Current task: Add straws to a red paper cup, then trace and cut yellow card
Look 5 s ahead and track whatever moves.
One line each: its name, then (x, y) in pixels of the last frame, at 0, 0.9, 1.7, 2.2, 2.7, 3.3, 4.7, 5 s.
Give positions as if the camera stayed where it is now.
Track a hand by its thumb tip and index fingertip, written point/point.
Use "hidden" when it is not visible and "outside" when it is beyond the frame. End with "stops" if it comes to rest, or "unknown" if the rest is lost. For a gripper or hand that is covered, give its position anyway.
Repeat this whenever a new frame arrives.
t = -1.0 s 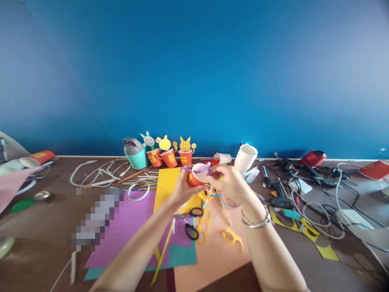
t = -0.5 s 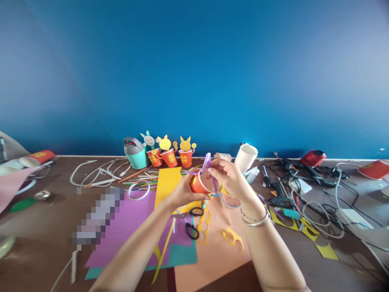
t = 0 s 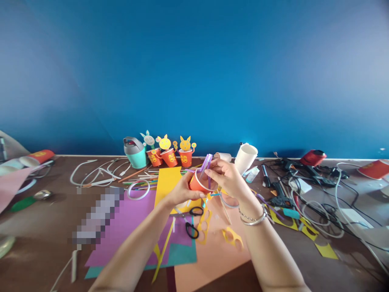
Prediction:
red paper cup: (199, 182) (200, 181) (200, 184) (199, 184) (198, 179) (197, 174) (206, 182) (202, 176)
left hand: (204, 197)/(204, 173) (205, 194)/(203, 171) (203, 197)/(206, 178) (204, 195)/(204, 177) (202, 190)/(202, 172) (202, 178)/(197, 166) (213, 191)/(208, 177) (207, 184)/(202, 167)
right hand: (204, 170)/(205, 169) (204, 170)/(210, 177) (203, 167)/(204, 170) (202, 168)/(206, 173) (200, 173)/(204, 179) (212, 176)/(215, 182) (209, 169)/(209, 167) (205, 175)/(202, 163)

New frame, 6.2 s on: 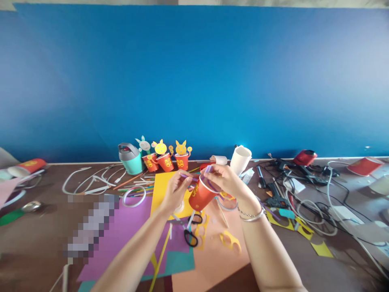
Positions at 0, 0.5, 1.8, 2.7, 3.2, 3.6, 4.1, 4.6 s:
red paper cup: (202, 194) (202, 195) (208, 201) (203, 184) (194, 180) (194, 182) stops
bundle of purple bendy straws: (206, 172) (208, 171) (205, 176) (204, 174) (187, 165) (188, 163) (188, 163) (197, 170)
left hand: (192, 177)/(191, 180) (189, 177)/(190, 177) (200, 191)/(207, 182) (205, 193)/(201, 170) (192, 181)/(190, 166) (189, 178)/(191, 167) (188, 176)/(193, 169) (191, 185)/(194, 167)
right hand: (203, 173)/(201, 175) (203, 173)/(204, 176) (201, 182)/(201, 183) (206, 168)/(206, 170) (206, 172)/(205, 169) (211, 165)/(208, 167) (204, 166)/(203, 168) (205, 174)/(205, 177)

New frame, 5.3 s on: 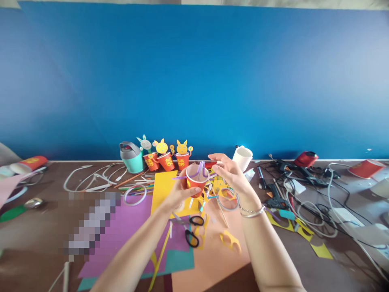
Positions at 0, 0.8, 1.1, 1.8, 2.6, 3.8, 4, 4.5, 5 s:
red paper cup: (196, 180) (200, 183) (199, 183) (191, 174) (188, 173) (188, 172) (194, 176) (193, 173) (194, 171)
bundle of purple bendy straws: (200, 170) (205, 174) (203, 174) (189, 164) (184, 162) (184, 160) (192, 163) stops
left hand: (201, 189)/(196, 167) (204, 196)/(200, 168) (204, 195)/(202, 172) (192, 179)/(188, 164) (188, 172)/(185, 163) (187, 171)/(180, 158) (192, 176)/(185, 159) (181, 172)/(180, 166) (182, 173)/(180, 169)
right hand: (212, 167)/(207, 158) (205, 176)/(204, 176) (202, 175)/(200, 181) (207, 180)/(200, 163) (197, 201)/(205, 202) (204, 167)/(201, 165) (206, 163)/(207, 165) stops

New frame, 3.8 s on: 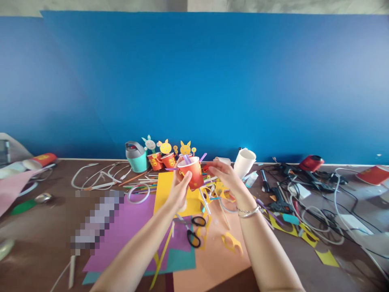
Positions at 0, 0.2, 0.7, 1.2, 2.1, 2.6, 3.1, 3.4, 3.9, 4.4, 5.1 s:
red paper cup: (191, 173) (197, 176) (196, 173) (197, 172) (210, 186) (211, 190) (206, 201) (206, 193) (198, 180) (189, 181) (199, 195)
bundle of purple bendy straws: (187, 161) (195, 164) (196, 164) (197, 164) (212, 172) (213, 174) (203, 179) (207, 173) (191, 166) (188, 169) (189, 177)
left hand: (190, 171)/(183, 158) (196, 176)/(188, 159) (185, 172)/(184, 166) (186, 173)/(183, 169) (196, 179)/(195, 178) (193, 175)/(194, 175) (199, 181)/(200, 178) (198, 178)/(203, 171) (187, 170)/(189, 166) (195, 184)/(184, 162) (195, 177)/(200, 175)
right hand: (207, 168)/(204, 166) (210, 164)/(210, 166) (211, 163)/(211, 164) (212, 164)/(212, 163) (210, 173)/(209, 175) (209, 175)/(208, 175) (202, 185)/(199, 189) (205, 177)/(204, 178) (209, 169)/(208, 166) (207, 177)/(207, 178) (213, 178)/(211, 179)

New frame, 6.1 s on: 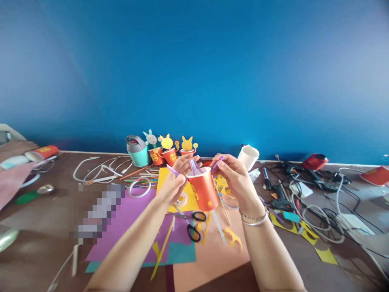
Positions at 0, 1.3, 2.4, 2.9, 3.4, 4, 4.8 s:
red paper cup: (203, 189) (201, 187) (202, 186) (204, 186) (199, 175) (196, 172) (202, 173)
bundle of purple bendy straws: (196, 169) (208, 173) (209, 174) (210, 174) (201, 160) (195, 156) (200, 154)
left hand: (185, 176)/(193, 157) (203, 190)/(207, 171) (202, 182)/(205, 164) (206, 181)/(208, 167) (197, 172)/(192, 154) (182, 165)/(187, 153) (180, 159)/(182, 163)
right hand: (219, 161)/(214, 161) (212, 172)/(205, 168) (211, 168)/(207, 165) (210, 166)/(208, 167) (215, 163)/(211, 162) (213, 160)/(210, 161) (223, 154)/(220, 158)

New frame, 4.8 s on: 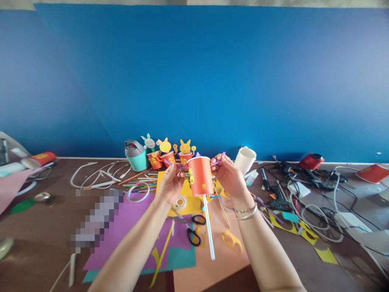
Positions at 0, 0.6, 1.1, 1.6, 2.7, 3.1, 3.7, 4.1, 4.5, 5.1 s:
red paper cup: (200, 176) (203, 212) (201, 185) (201, 188) (195, 189) (196, 193) (185, 174) (186, 175) (190, 177) (196, 186)
bundle of purple bendy straws: (198, 157) (199, 184) (198, 171) (204, 173) (199, 172) (202, 179) (180, 157) (182, 158) (186, 162) (195, 170)
left hand: (178, 162)/(180, 166) (196, 183)/(193, 189) (203, 187)/(197, 165) (208, 193)/(194, 162) (204, 199)/(204, 173) (204, 198)/(206, 178) (187, 168)/(185, 159) (188, 169)/(188, 160) (193, 174)/(192, 163) (185, 164)/(186, 176)
right hand: (220, 156)/(218, 161) (205, 178)/(206, 185) (213, 163)/(208, 170) (204, 172)/(202, 171) (202, 171)/(199, 169) (201, 174)/(200, 172) (192, 199)/(200, 203) (190, 200)/(196, 205) (208, 164)/(202, 162) (212, 163)/(207, 174)

